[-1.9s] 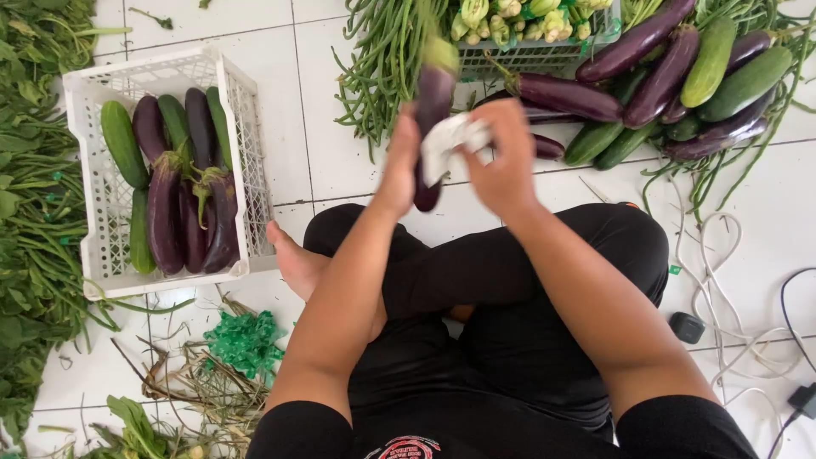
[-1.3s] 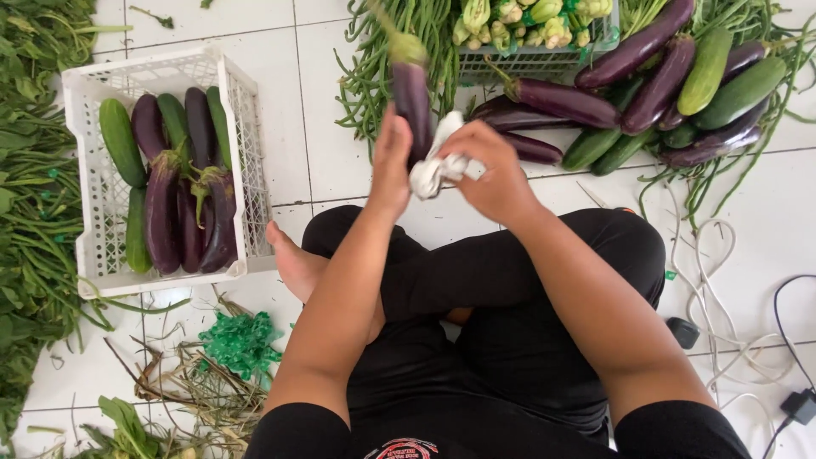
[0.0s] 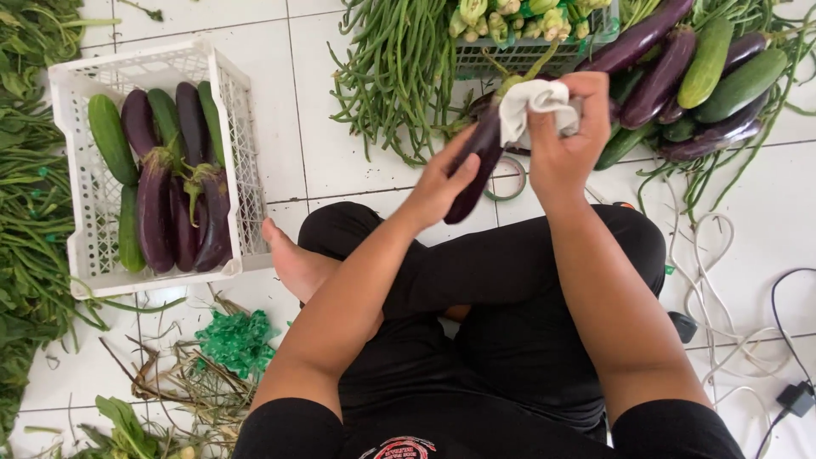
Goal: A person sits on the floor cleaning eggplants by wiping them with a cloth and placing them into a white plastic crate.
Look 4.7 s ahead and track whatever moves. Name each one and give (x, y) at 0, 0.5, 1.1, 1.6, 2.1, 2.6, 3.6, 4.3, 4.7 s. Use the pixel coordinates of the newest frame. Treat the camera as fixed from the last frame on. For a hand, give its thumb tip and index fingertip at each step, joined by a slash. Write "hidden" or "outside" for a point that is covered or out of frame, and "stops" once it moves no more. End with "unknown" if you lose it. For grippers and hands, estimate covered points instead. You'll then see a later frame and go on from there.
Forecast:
purple eggplant with long green stem: (485, 148) (378, 106) (471, 146) (415, 116) (442, 128) (354, 113) (453, 130) (376, 102) (388, 89)
white wiping cloth: (535, 108) (417, 199) (492, 118) (429, 168) (441, 151) (418, 175) (484, 130) (449, 145) (455, 153)
left hand: (478, 161)/(483, 127) (361, 104)/(384, 93) (447, 155)/(466, 112) (365, 124)/(403, 92) (394, 134)/(432, 104) (317, 123)/(370, 100) (448, 143)/(441, 99) (356, 102)/(363, 75) (412, 123)/(382, 75)
right hand: (536, 94)/(554, 91) (430, 201)/(418, 194) (495, 112)/(502, 111) (440, 170)/(434, 162) (451, 160)/(447, 143) (422, 183)/(422, 147) (478, 137)/(497, 118) (445, 156)/(448, 142) (450, 158)/(450, 146)

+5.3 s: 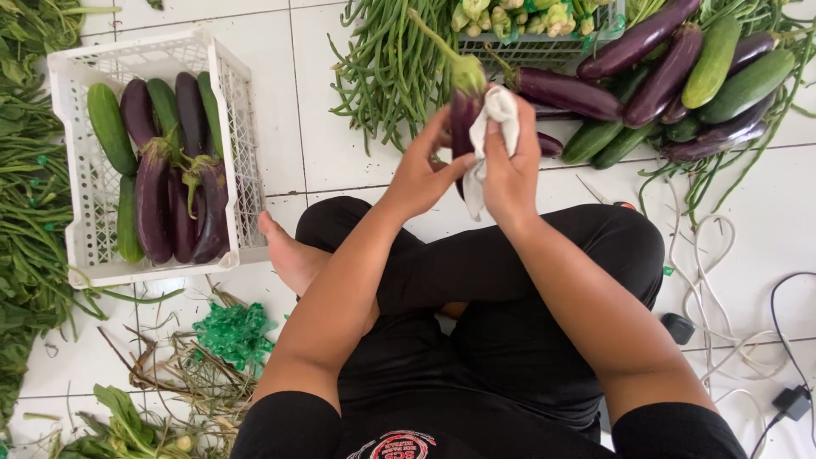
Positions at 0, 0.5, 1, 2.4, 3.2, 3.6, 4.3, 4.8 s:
purple eggplant with long green stem: (465, 130) (471, 142) (404, 112) (452, 119) (369, 103) (404, 109) (468, 134) (456, 134)
white wiping cloth: (493, 138) (500, 140) (483, 135) (485, 123) (426, 168) (425, 199) (509, 128) (479, 140)
left hand: (473, 158)/(460, 107) (480, 171)/(474, 120) (429, 134)/(383, 87) (455, 141)/(447, 107) (357, 114)/(367, 87) (400, 128)/(399, 91) (470, 161)/(465, 112) (453, 148)/(454, 113)
right hand: (493, 121)/(495, 91) (499, 115)/(487, 101) (485, 108)/(474, 92) (486, 149)/(497, 90) (439, 183)/(434, 156) (423, 209)/(416, 177) (494, 137)/(520, 91) (463, 152)/(477, 140)

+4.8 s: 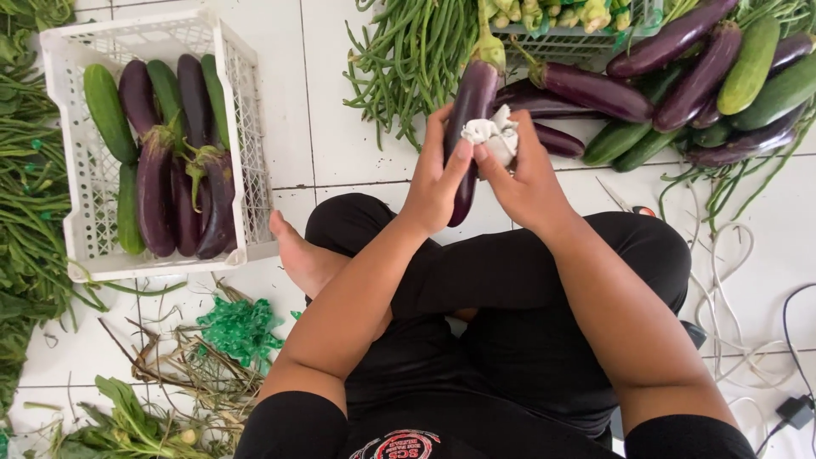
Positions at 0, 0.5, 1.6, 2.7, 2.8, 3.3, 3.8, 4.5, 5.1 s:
purple eggplant with long green stem: (469, 128) (465, 127) (460, 118) (393, 91) (405, 95) (451, 106) (459, 115) (403, 91) (473, 131)
white wiping cloth: (492, 134) (490, 137) (469, 138) (440, 169) (446, 177) (537, 96) (476, 132) (474, 150) (533, 93)
left hand: (467, 142)/(467, 104) (470, 144)/(466, 103) (453, 135)/(452, 96) (401, 99)/(392, 67) (421, 109)/(404, 71) (451, 127)/(461, 97) (453, 125)/(466, 96) (439, 109)/(400, 61) (471, 138)/(471, 101)
right hand: (475, 146)/(490, 134) (474, 147)/(487, 125) (465, 145)/(474, 137) (436, 186)/(429, 163) (449, 194)/(433, 176) (537, 114)/(547, 79) (485, 136)/(484, 98) (460, 151)/(455, 156) (541, 102)/(549, 73)

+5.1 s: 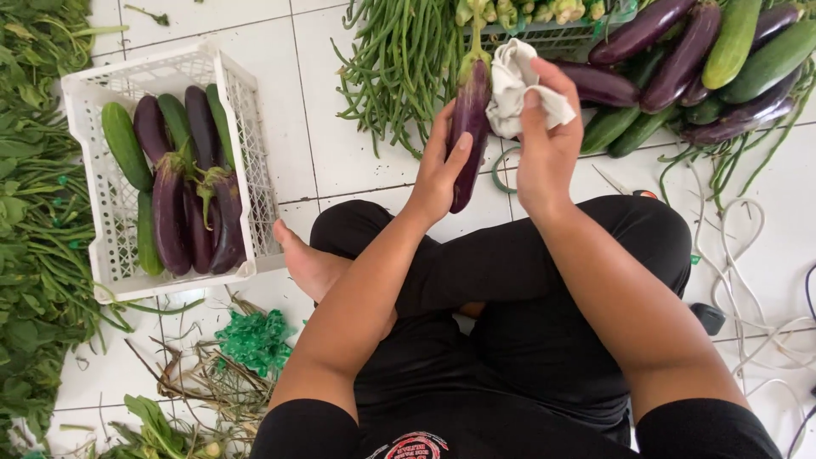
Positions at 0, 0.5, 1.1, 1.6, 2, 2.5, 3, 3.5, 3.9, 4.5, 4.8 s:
purple eggplant with long green stem: (468, 131) (424, 117) (469, 143) (353, 113) (427, 125) (347, 111) (485, 158) (403, 116) (490, 169) (407, 105) (486, 156)
white wiping cloth: (520, 89) (448, 134) (500, 100) (422, 162) (485, 138) (475, 146) (540, 109) (442, 168) (529, 101) (421, 171) (503, 115)
left hand: (466, 138)/(464, 103) (421, 128)/(417, 97) (450, 134)/(472, 112) (319, 114)/(364, 96) (452, 148)/(403, 104) (355, 117)/(305, 98) (468, 158)/(477, 119) (381, 126)/(398, 92) (479, 165)/(497, 128) (386, 105)/(383, 73) (453, 140)/(487, 108)
right hand: (529, 97)/(533, 68) (453, 153)/(441, 134) (492, 122)/(504, 98) (437, 183)/(421, 158) (469, 136)/(453, 162) (494, 131)/(471, 149) (541, 102)/(536, 77) (434, 180)/(432, 155) (509, 111)/(523, 110) (438, 195)/(421, 178) (511, 125)/(509, 109)

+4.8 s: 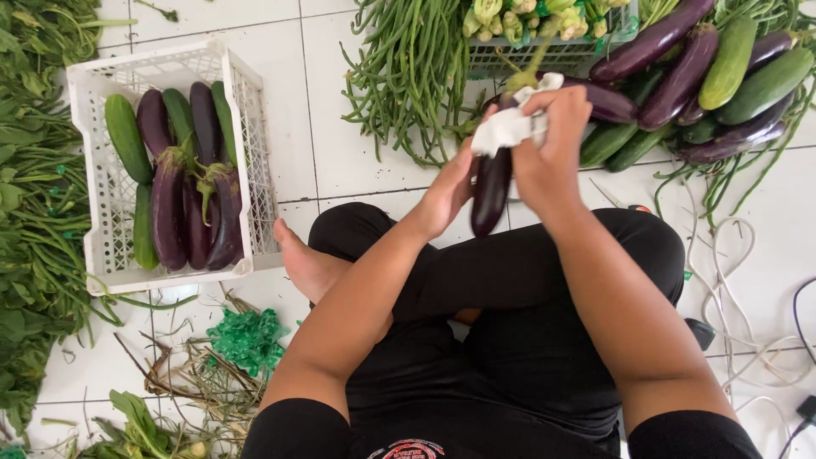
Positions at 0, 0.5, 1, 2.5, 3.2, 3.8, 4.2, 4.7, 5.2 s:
purple eggplant with long green stem: (496, 163) (424, 99) (496, 160) (500, 172) (306, 126) (157, 210) (139, 192) (165, 187) (171, 181)
white wiping cloth: (515, 124) (440, 169) (515, 117) (538, 107) (441, 209) (441, 200) (440, 196) stops
left hand: (464, 146)/(499, 117) (421, 128)/(401, 75) (489, 167)/(506, 137) (509, 158)/(500, 133) (305, 120)/(302, 114) (175, 210)/(133, 209) (160, 209)/(102, 193) (204, 198)/(172, 185) (209, 187)/(152, 195)
right hand: (521, 134)/(521, 118) (443, 198)/(443, 186) (513, 136)/(523, 122) (530, 122)/(541, 98) (451, 213)/(443, 202) (451, 206)/(455, 194) (451, 205)/(445, 184) stops

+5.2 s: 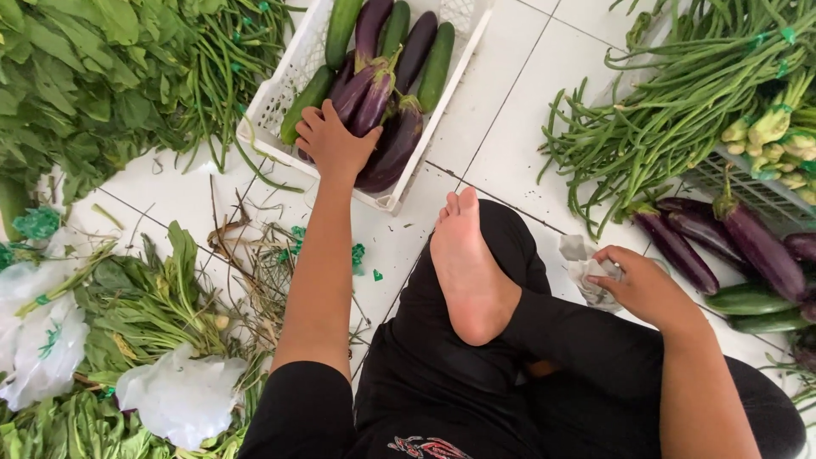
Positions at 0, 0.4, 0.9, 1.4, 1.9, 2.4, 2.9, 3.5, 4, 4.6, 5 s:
purple eggplant with long green stem: (347, 102) (349, 101) (351, 97) (373, 121) (409, 161) stops
white wiping cloth: (589, 270) (588, 271) (589, 272) (577, 274) (578, 287) (581, 279) outside (711, 298) (696, 282) (690, 315) (710, 283)
purple eggplant with curved stem: (761, 250) (761, 250) (761, 250) (761, 250) (761, 250) (761, 250) (758, 257) (754, 266) (734, 269) (721, 272) (661, 209)
left hand: (378, 129)/(329, 106) (368, 117)/(337, 103) (359, 112)/(333, 103) (438, 153)/(437, 87) (624, 297)/(628, 228) (652, 365)/(676, 314) (685, 234)/(709, 227) (684, 352)/(696, 346) (641, 332)/(644, 321) (698, 313)/(720, 268) (684, 261)/(669, 206)
right hand: (593, 283)/(596, 267) (594, 284)/(595, 268) (594, 282)/(591, 268) (588, 287)/(579, 273) (593, 290)/(579, 281) (594, 290)/(574, 272) outside (736, 283)/(766, 254) (725, 289)/(752, 260) (698, 297)/(739, 262) (705, 283)/(779, 248)

